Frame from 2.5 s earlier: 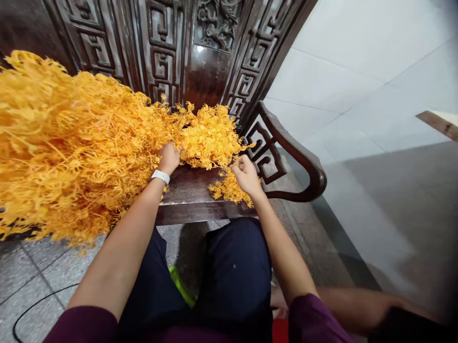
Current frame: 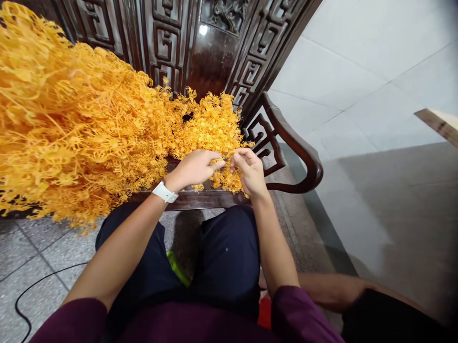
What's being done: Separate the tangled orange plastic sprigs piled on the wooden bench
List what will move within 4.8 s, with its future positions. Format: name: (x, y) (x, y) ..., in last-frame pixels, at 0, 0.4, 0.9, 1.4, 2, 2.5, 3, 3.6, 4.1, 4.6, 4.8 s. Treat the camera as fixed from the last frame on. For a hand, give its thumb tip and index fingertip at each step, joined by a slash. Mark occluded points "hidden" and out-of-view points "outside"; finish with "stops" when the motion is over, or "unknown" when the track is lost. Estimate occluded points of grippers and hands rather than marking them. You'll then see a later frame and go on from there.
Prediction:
orange plastic sprig: (218, 171) (216, 165) (214, 180) (211, 177) (213, 175) (211, 171) (221, 173) (209, 180) (206, 176) (215, 172) (219, 170)
left hand: (224, 164)/(214, 171) (216, 159)/(203, 167) (233, 161)/(219, 157) (231, 160)/(222, 168) (233, 158)/(214, 166) (229, 150)/(205, 159) (235, 157)/(215, 162) (226, 157)/(207, 165) (224, 156)/(210, 167) (227, 156)/(216, 166) (227, 154)/(216, 164)
right hand: (234, 154)/(234, 156) (235, 157)/(241, 147) (235, 153)/(237, 158) (235, 158)/(238, 149) (240, 154)/(233, 154) (238, 157)/(237, 161) (246, 148)/(247, 156) (256, 150)/(257, 159) (246, 156)/(251, 167) (228, 164)/(226, 169) (235, 161)/(233, 168)

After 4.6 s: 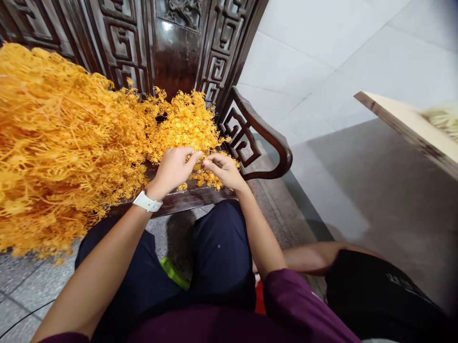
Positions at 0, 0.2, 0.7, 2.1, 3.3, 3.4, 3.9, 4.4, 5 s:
orange plastic sprig: (194, 172) (197, 169) (206, 167) (197, 174) (211, 187) (210, 193) (207, 185) (203, 169) (187, 162)
left hand: (203, 154)/(194, 167) (202, 153)/(194, 164) (201, 159)/(198, 167) (206, 161)/(207, 164) (232, 187)/(213, 191) (229, 187)/(208, 192) (222, 183)/(211, 190) unknown
right hand: (205, 162)/(205, 168) (211, 158)/(211, 166) (222, 168)/(222, 174) (223, 164)/(215, 162) (233, 185)/(232, 170) (231, 194)/(230, 177) (227, 175)/(224, 169) (214, 163)/(214, 166) (218, 163)/(221, 163)

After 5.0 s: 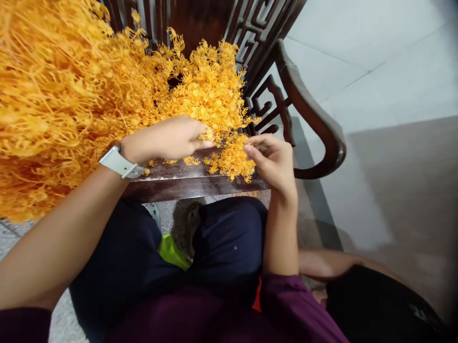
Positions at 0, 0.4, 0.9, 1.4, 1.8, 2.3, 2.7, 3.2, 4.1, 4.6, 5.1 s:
orange plastic sprig: (200, 145) (199, 141) (222, 149) (231, 167) (231, 166) (231, 178) (237, 198) (195, 158) (234, 153) (251, 151) (248, 158)
left hand: (210, 148)/(198, 150) (211, 144)/(198, 147) (232, 160)/(221, 164) (245, 172)/(231, 175) (250, 166)/(227, 173) (239, 178)/(220, 184) (241, 196)/(217, 199) (228, 149)/(217, 151) (246, 150)/(266, 115) (254, 140)/(239, 142) (263, 149)/(241, 148)
right hand: (242, 151)/(244, 150) (244, 152)/(239, 150) (245, 146)/(239, 138) (244, 154)/(239, 147) (256, 149)/(249, 152) (251, 161)/(247, 169) (276, 169)/(264, 176) (247, 148)/(246, 143) (244, 147)/(240, 147) (270, 137)/(266, 140) (274, 140)/(264, 141)

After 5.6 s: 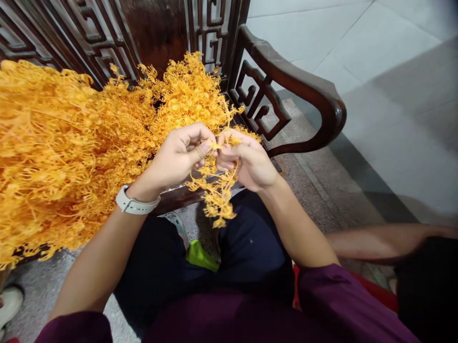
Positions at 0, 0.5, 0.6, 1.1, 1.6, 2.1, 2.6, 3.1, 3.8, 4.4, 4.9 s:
orange plastic sprig: (218, 176) (222, 169) (221, 169) (220, 171) (218, 168) (219, 174) (222, 174) (223, 178) (217, 181) (221, 171) (248, 151)
left hand: (228, 146)/(213, 151) (227, 146)/(211, 156) (227, 148)/(212, 158) (222, 147)/(209, 159) (218, 150)/(206, 158) (220, 146)/(212, 158) (223, 145)/(213, 161) (215, 148)/(210, 160) (208, 146)/(203, 155) (209, 146)/(205, 157) (208, 138)/(204, 154)
right hand: (219, 150)/(223, 147) (220, 146)/(223, 150) (219, 148)/(223, 151) (220, 143)/(223, 146) (216, 146)/(221, 147) (222, 144)/(223, 147) (215, 139)/(222, 144) (213, 144)/(217, 143) (209, 141)/(212, 144) (211, 150)/(214, 154) (252, 122)/(251, 129)

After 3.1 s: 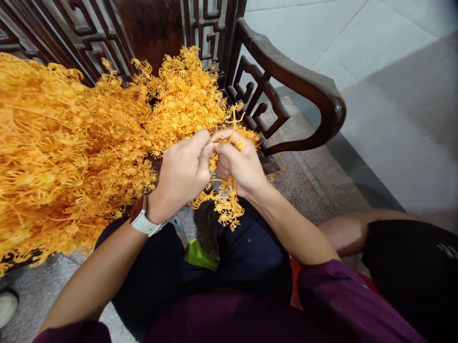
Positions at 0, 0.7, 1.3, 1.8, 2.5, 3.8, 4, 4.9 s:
orange plastic sprig: (222, 178) (216, 181) (219, 171) (247, 150) (239, 162) (213, 182) (210, 187) (184, 163)
left hand: (213, 148)/(208, 160) (206, 146)/(201, 155) (207, 145)/(203, 157) (206, 137)/(202, 155) (207, 167)/(214, 161) (216, 138)/(209, 154) (223, 148)/(207, 162) (179, 111)/(178, 129)
right hand: (211, 144)/(215, 142) (207, 141)/(210, 143) (208, 149)/(211, 153) (251, 120)/(250, 127) (262, 115)/(252, 135) (217, 156)/(220, 154) (220, 166)/(222, 162) (222, 146)/(218, 147)

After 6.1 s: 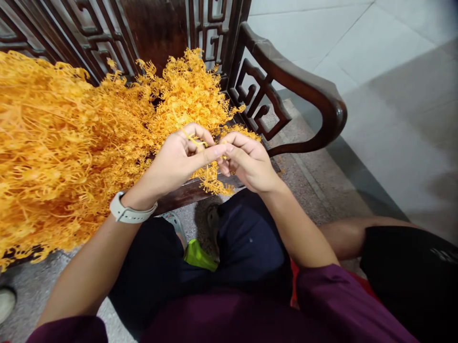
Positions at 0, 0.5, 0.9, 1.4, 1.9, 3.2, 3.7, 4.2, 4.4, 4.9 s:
orange plastic sprig: (209, 165) (211, 174) (209, 185) (192, 155) (191, 159) (200, 170) (216, 175) (188, 164) (201, 173) (200, 177)
left hand: (230, 146)/(213, 150) (236, 146)/(218, 166) (220, 138)/(206, 167) (189, 112)/(194, 132) (190, 116)/(198, 126) (227, 161)/(224, 165) (227, 163)/(220, 174) (222, 153)/(214, 162) (225, 167)/(215, 177) (221, 170)/(211, 181)
right hand: (222, 144)/(222, 153) (232, 157)/(229, 161) (256, 177)/(250, 175) (227, 158)/(226, 160) (224, 147)/(222, 150) (226, 142)/(228, 145) (222, 137)/(230, 146) (246, 122)/(241, 131) (242, 136)/(227, 139) (221, 161)/(221, 157)

